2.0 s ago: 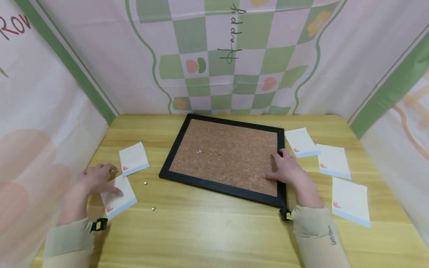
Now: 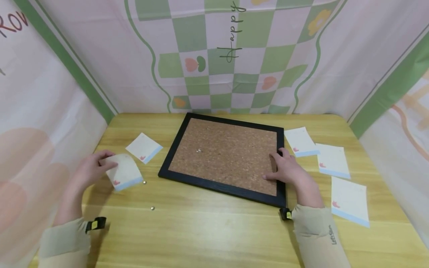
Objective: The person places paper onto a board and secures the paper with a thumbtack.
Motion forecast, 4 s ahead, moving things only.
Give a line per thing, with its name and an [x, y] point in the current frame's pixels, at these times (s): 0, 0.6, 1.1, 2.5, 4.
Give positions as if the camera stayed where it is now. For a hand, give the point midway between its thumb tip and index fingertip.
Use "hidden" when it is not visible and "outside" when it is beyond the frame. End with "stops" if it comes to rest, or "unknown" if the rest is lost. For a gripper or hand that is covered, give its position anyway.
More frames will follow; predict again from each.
white note paper with blue edge: [124, 171] [132, 157] [154, 152] [186, 155] [187, 159]
left hand: [126, 159] [138, 146] [160, 137] [193, 140] [193, 161]

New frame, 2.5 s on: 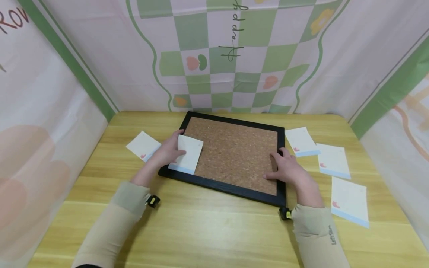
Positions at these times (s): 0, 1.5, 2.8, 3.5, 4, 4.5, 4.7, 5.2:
left hand: [193, 139] [194, 160] [194, 159] [186, 164] [166, 195] [164, 205] [164, 205] [168, 200]
right hand: [276, 163] [262, 164] [204, 177] stops

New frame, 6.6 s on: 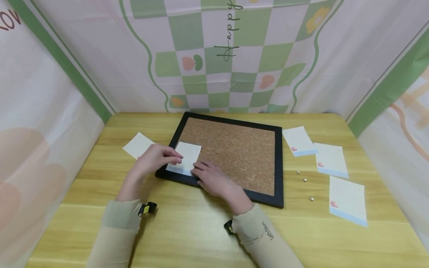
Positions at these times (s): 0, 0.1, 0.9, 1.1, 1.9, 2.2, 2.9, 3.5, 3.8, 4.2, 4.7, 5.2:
silver thumbtack: [181, 160] [182, 158] [181, 150] [182, 149] [191, 145] stops
left hand: [191, 160] [191, 158] [190, 150] [191, 149] [200, 145] stops

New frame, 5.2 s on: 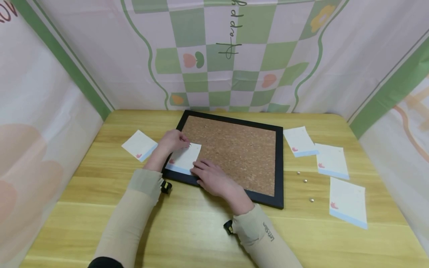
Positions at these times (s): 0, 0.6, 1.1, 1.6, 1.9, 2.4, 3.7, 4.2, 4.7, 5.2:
left hand: [198, 144] [198, 145] [198, 144] [197, 148] [193, 148] [167, 139] [144, 149] [146, 148] [142, 145] [145, 142]
right hand: [203, 176] [203, 177] [205, 178] [205, 177] [204, 177] [204, 176] [205, 177] [205, 176] [211, 173] [217, 170]

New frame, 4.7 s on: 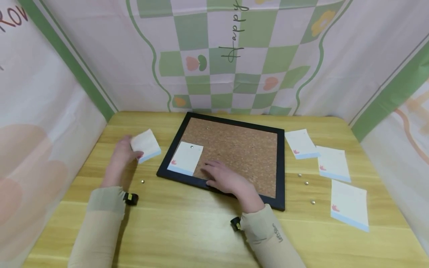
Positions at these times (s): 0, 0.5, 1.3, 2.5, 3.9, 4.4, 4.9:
white note paper with blue edge: [145, 146] [148, 143] [174, 139] [208, 159] [210, 163] stops
left hand: [145, 146] [148, 143] [174, 137] [210, 151] [213, 160] stops
right hand: [212, 174] [218, 171] [223, 170] [228, 162] [225, 170] stops

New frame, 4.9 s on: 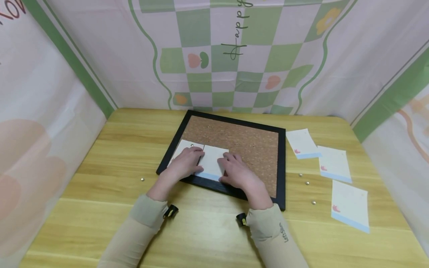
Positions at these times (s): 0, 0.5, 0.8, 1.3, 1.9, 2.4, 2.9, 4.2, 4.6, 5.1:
silver thumbtack: [142, 179] [142, 179] [142, 179] [142, 179] [142, 179] [145, 179] [144, 177] [177, 154] [200, 146] [217, 152]
left hand: [214, 161] [207, 156] [196, 151] [167, 161] [155, 177] [154, 179] [154, 178] [187, 153] [210, 146] [227, 151]

